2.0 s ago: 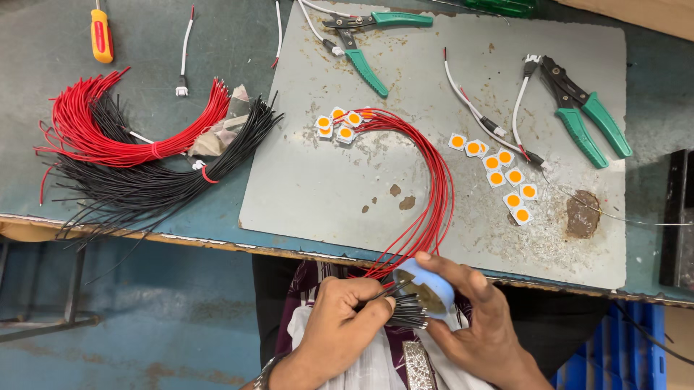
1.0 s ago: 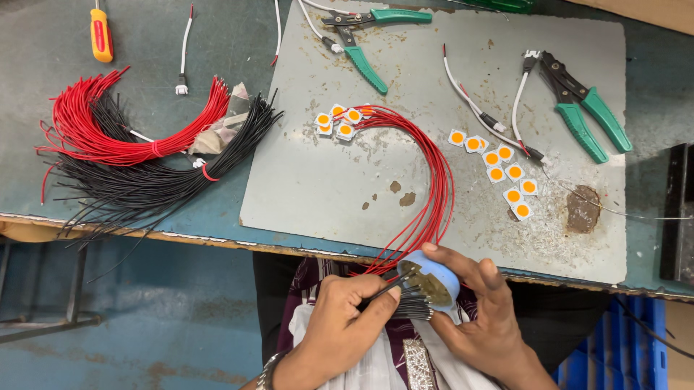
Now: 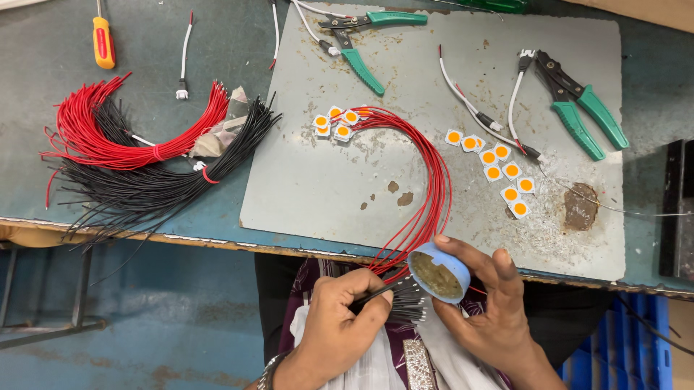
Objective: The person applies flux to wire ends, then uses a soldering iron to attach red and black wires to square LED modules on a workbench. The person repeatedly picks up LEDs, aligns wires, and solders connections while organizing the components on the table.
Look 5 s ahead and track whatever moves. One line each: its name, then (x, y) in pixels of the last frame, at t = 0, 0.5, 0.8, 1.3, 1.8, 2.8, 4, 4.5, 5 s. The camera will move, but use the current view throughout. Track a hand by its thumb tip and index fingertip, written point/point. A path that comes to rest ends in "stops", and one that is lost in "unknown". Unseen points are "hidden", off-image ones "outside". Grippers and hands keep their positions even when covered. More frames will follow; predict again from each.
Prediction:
blue flux cup: (439, 273) (432, 282) (431, 282) (440, 275) (444, 274) (425, 277) (436, 280) (429, 284) (427, 288)
left hand: (386, 296)/(379, 309) (392, 292)/(376, 303) (398, 287)/(382, 298) (391, 288)/(382, 296) (389, 288)/(383, 293) (391, 287)/(372, 297) (382, 291)/(371, 306) stops
right hand: (433, 296)/(499, 250) (425, 305)/(495, 260) (428, 309)/(492, 260) (434, 298)/(509, 251) (439, 295)/(519, 250) (426, 302)/(488, 250) (432, 302)/(509, 256) (426, 309)/(495, 260) (423, 310)/(490, 274)

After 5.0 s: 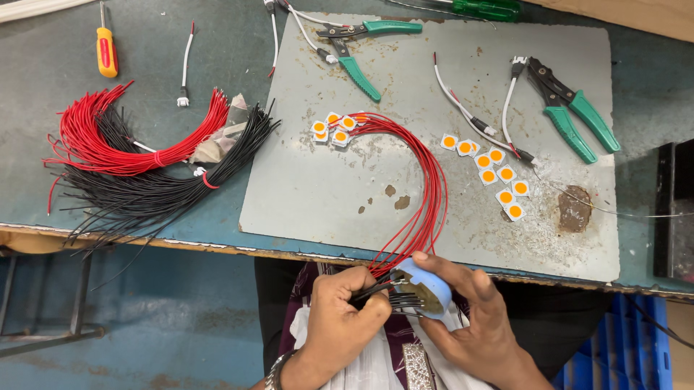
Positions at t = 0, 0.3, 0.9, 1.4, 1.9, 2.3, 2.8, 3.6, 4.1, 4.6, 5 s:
blue flux cup: (422, 288) (435, 280) (442, 280) (432, 288) (442, 282) (437, 281) (428, 284) (436, 278) stops
small bunch of black wires: (391, 296) (390, 295) (387, 295) (387, 287) (390, 291) (383, 285) (382, 287) (383, 287) (373, 286) (367, 285) (372, 284)
left hand: (380, 294)/(367, 307) (378, 293)/(366, 309) (373, 291)/(365, 306) (373, 280)/(362, 303) (377, 288)/(372, 303) (384, 289)/(372, 299) (380, 294)/(366, 303) (384, 293)/(369, 302) (383, 287)/(375, 297) (380, 282)/(371, 290) (388, 288)/(376, 295)
right hand: (419, 311)/(481, 273) (430, 300)/(504, 261) (437, 299)/(521, 255) (430, 309)/(499, 267) (437, 300)/(517, 260) (434, 300)/(510, 259) (424, 306)/(493, 262) (431, 298)/(510, 259) (434, 300)/(517, 260) stops

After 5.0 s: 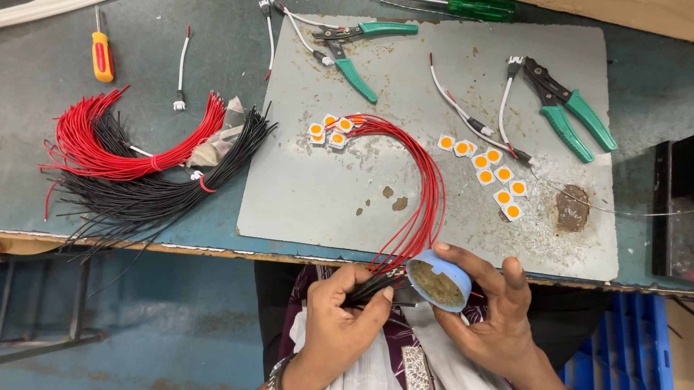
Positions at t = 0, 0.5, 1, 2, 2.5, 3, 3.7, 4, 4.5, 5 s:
blue flux cup: (439, 282) (432, 285) (438, 277) (436, 284) (430, 287) (423, 289) (434, 281) (438, 283) (426, 293) (451, 277)
small bunch of black wires: (371, 287) (377, 290) (376, 287) (379, 291) (376, 293) (369, 291) (368, 290) (363, 291) (357, 280) (365, 295)
left hand: (387, 290)/(374, 298) (398, 292)/(382, 299) (394, 292)/(384, 297) (399, 295)/(390, 296) (394, 297)/(383, 299) (384, 294)/(376, 303) (385, 292)/(374, 301) (378, 295)/(365, 300) (372, 280)/(366, 291) (381, 300)/(379, 289)
right hand: (435, 301)/(514, 260) (426, 309)/(499, 263) (436, 299)/(513, 257) (431, 306)/(507, 261) (428, 307)/(499, 264) (421, 311)/(490, 266) (433, 300)/(511, 258) (435, 306)/(522, 251) (426, 309)/(494, 288) (445, 307)/(543, 243)

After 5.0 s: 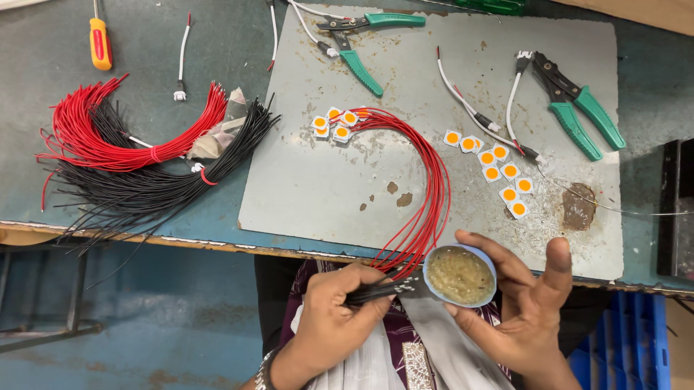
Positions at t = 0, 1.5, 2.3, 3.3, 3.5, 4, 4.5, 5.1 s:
blue flux cup: (459, 275) (440, 292) (434, 290) (433, 292) (442, 290) (437, 295) (435, 293) (427, 288)
small bunch of black wires: (371, 292) (375, 282) (374, 279) (365, 287) (365, 287) (370, 273) (375, 268) (355, 258)
left hand: (386, 297)/(385, 287) (397, 286)/(379, 299) (393, 291)/(386, 294) (380, 300)/(374, 301) (383, 299)/(375, 300) (398, 283)/(389, 268) (405, 277)/(396, 268) (380, 265)/(376, 269)
right hand: (451, 306)/(557, 242) (434, 320)/(525, 258) (433, 320)/(524, 248) (431, 318)/(517, 251) (437, 318)/(538, 251) (432, 323)/(532, 256) (431, 324)/(529, 248) (426, 320)/(520, 242)

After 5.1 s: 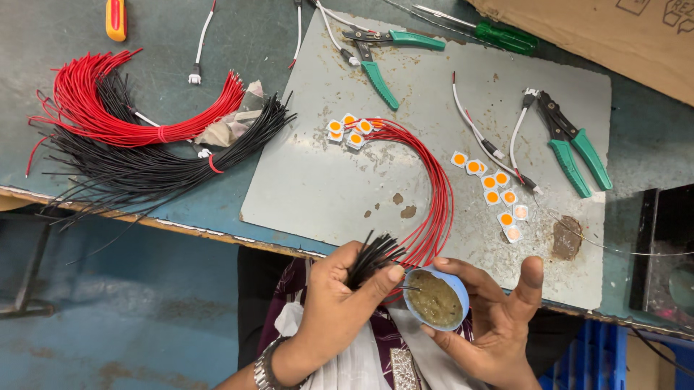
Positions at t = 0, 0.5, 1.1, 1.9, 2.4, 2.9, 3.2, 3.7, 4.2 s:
blue flux cup: (435, 298) (435, 295) (452, 273) (624, 159) stops
small bunch of black wires: (370, 261) (370, 260) (340, 264) (246, 201) (230, 202) (229, 198) (222, 200) (214, 184) (237, 170)
bunch of red wires with LED modules: (440, 185) (440, 185) (440, 185) (440, 185) (440, 185) (440, 185) (430, 232) (483, 236) (481, 236)
left hand: (396, 270)/(389, 274) (394, 274)/(389, 272) (354, 271)/(359, 277) (321, 197)/(307, 206) (322, 203)/(309, 204) (317, 201)/(310, 192) (318, 199)/(306, 199) (315, 201)/(307, 197) (332, 207)/(336, 198)
right hand: (428, 329)/(531, 263) (425, 323)/(525, 257) (442, 310)/(557, 234) (631, 178)/outside (435, 299)/(481, 222) (421, 238)/(451, 151) (402, 158)/(394, 107) (400, 213)/(381, 176) (383, 234)/(364, 208)

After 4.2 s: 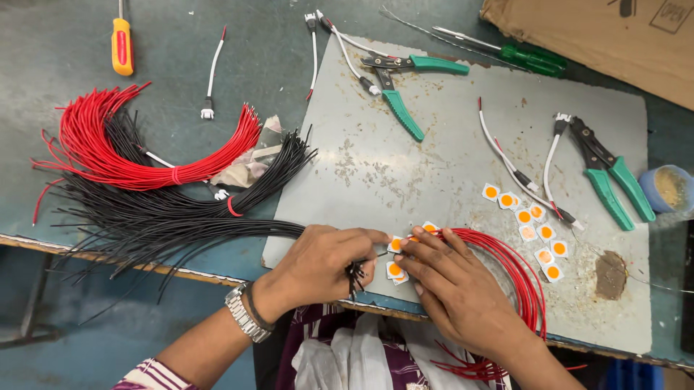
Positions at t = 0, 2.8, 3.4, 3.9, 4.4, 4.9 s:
small bunch of black wires: (266, 227) (225, 239) (234, 237) (255, 229) (240, 229) (238, 228)
bunch of red wires with LED modules: (525, 282) (508, 260) stops
blue soldering iron: hidden hidden hidden hidden (510, 285) (497, 290)
left hand: (368, 263)/(374, 254) (365, 281)/(379, 256) (358, 276)/(370, 256) (358, 264)/(371, 247) (349, 266)/(363, 248) (344, 270)/(365, 249)

